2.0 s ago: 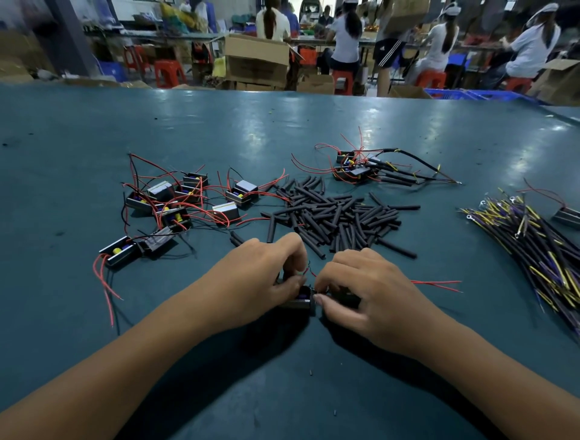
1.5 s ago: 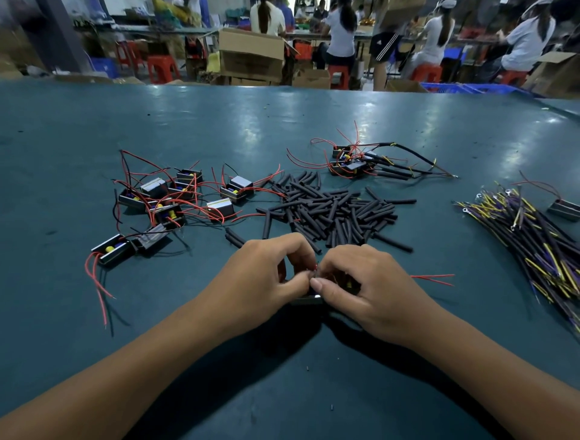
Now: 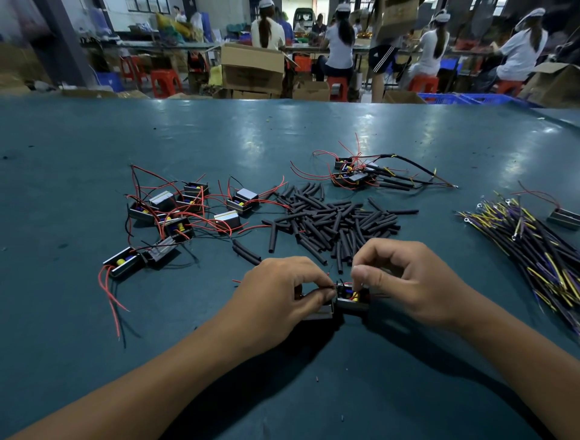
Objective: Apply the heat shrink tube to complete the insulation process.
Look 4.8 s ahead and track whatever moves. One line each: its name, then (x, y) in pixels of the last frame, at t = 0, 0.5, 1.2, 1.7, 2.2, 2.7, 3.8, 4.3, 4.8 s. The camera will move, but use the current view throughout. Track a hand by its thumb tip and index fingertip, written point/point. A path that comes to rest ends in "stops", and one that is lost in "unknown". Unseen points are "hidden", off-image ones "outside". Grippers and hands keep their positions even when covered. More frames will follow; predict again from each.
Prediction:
short black heat shrink tube: hidden hidden hidden hidden hidden (342, 244) (372, 227) (371, 265) (362, 263)
right hand: (352, 269)/(358, 279) (364, 267)/(378, 265) (366, 257)/(357, 248) (360, 247)/(360, 242) (331, 247)/(348, 247) (337, 238)/(354, 245) (375, 223)/(371, 226) (368, 259)/(345, 242) (364, 261)/(366, 251)

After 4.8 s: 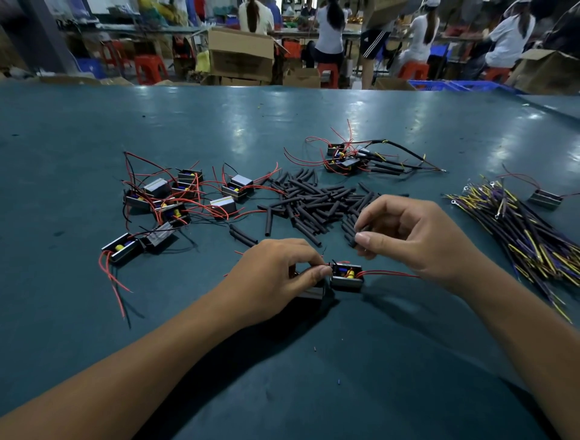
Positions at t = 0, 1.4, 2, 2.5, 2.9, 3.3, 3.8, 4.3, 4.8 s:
short black heat shrink tube: (355, 240) (355, 242) (336, 259) (352, 245) (351, 245) (348, 248) (342, 255) (332, 266) (323, 267)
right hand: (358, 238)/(359, 230) (362, 237)/(357, 232) (344, 257)/(341, 251) (358, 243)/(357, 238) (358, 241)/(356, 237) (355, 245)/(352, 240) (348, 250)/(347, 248) (335, 260)/(334, 258) (329, 268)/(328, 261)

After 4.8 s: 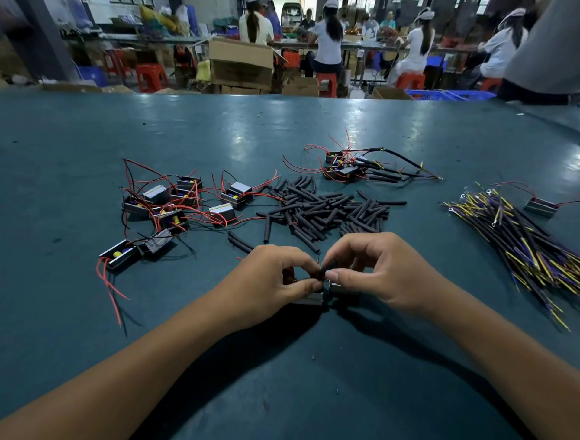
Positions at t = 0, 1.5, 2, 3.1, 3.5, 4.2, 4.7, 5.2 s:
short black heat shrink tube: (322, 274) (333, 278) (331, 280) (326, 275) (325, 288) stops
short black heat shrink tube: hidden hidden hidden hidden hidden hidden (357, 231) (331, 255)
left hand: (319, 283)/(322, 278) (335, 290)/(326, 288) (334, 294)/(324, 284) (327, 284)/(322, 279) (317, 263)/(310, 252) (326, 274)/(322, 266) (326, 270)/(320, 272) (327, 271)/(323, 273)
right hand: (327, 275)/(326, 268) (340, 265)/(344, 267) (351, 268)/(352, 268) (341, 257)/(347, 263) (344, 262)/(350, 267) (343, 245)/(356, 244) (355, 230)/(360, 233) (336, 255)/(332, 253)

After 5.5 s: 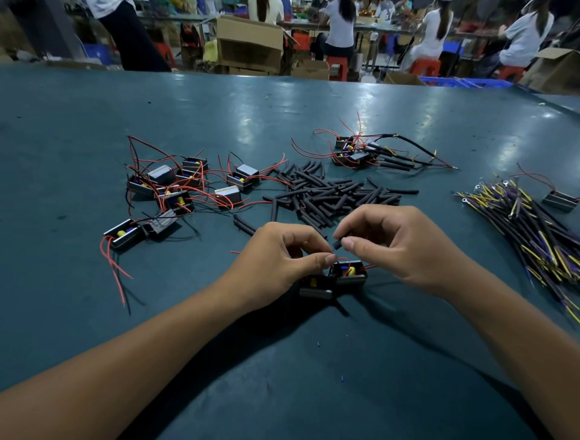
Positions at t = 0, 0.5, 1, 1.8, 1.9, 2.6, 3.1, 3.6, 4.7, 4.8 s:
short black heat shrink tube: (338, 244) (339, 245) (330, 251) (328, 257) (329, 256) (323, 254) (328, 259) (330, 256) stops
left hand: (334, 258)/(330, 261) (335, 258)/(331, 259) (333, 270)/(328, 242) (323, 256)/(319, 253) (326, 262)/(321, 257) (321, 262)/(316, 259) (328, 265)/(329, 260) (334, 263)/(331, 262) stops
right hand: (344, 242)/(340, 240) (345, 241)/(343, 241) (330, 250)/(336, 251) (321, 266)/(329, 263) (328, 267)/(333, 261) (331, 254)/(329, 252) (329, 252)/(331, 255) (333, 249)/(334, 251) (336, 240)/(342, 247) (337, 240)/(343, 246)

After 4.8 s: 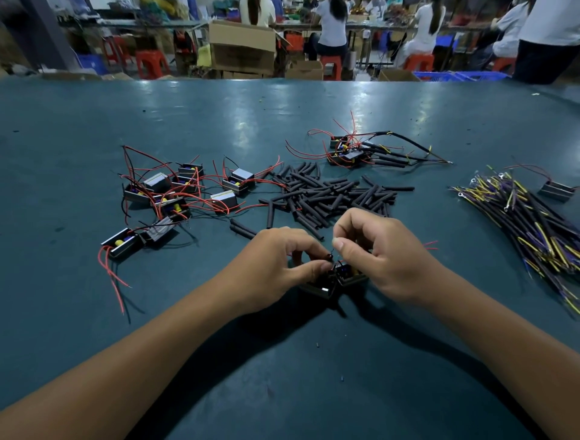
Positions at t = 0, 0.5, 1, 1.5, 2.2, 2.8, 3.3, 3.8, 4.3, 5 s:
short black heat shrink tube: (330, 259) (328, 263) (325, 268) (323, 268) (321, 269) (330, 267) stops
black sleeved cable with yellow and purple wires: hidden hidden hidden hidden hidden hidden (394, 183) (378, 195) (375, 194) (369, 258)
left hand: (331, 266)/(330, 264) (331, 267)/(328, 263) (318, 260)/(319, 242) (341, 281)/(333, 275) (349, 283)/(334, 275) (318, 233)/(307, 250) (329, 232)/(330, 239) (355, 272)/(354, 266) (328, 227)/(335, 240) (319, 205)/(331, 223)
right hand: (332, 241)/(338, 246) (333, 243)/(343, 246) (339, 275)/(342, 275) (344, 270)/(343, 272) (483, 212)/(501, 204) (504, 200)/(516, 189) (398, 166)/(384, 149) (379, 182)/(365, 166) (372, 189)/(354, 171) (350, 226)/(343, 244)

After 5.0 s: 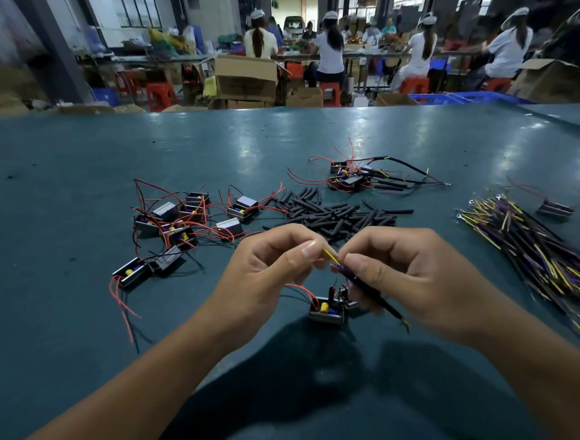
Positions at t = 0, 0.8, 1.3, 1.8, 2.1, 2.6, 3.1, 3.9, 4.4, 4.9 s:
short black heat shrink tube: (332, 294) (332, 294) (332, 294) (335, 297) (330, 296) (332, 295) (332, 295) (332, 295) (335, 303) (338, 307)
black sleeved cable with yellow and purple wires: (367, 289) (377, 315) (396, 295) (411, 279) (403, 290) (398, 294) (399, 293) (358, 268) (373, 281) (400, 299)
left hand: (317, 239)/(330, 254) (330, 259)/(321, 267) (314, 242)/(308, 263) (338, 294)/(325, 286) (334, 288)/(319, 285) (341, 275)/(332, 256) (333, 254)/(322, 259) (339, 262)/(336, 271) (341, 323)/(338, 299) (347, 322)/(344, 303)
right hand: (348, 258)/(343, 275) (340, 292)/(329, 274) (365, 241)/(376, 255) (389, 246)/(382, 235) (376, 260)/(371, 252) (363, 276)/(354, 256) (363, 273)/(352, 254) (352, 270)/(336, 267) (365, 275)/(363, 277) (377, 276)/(356, 281)

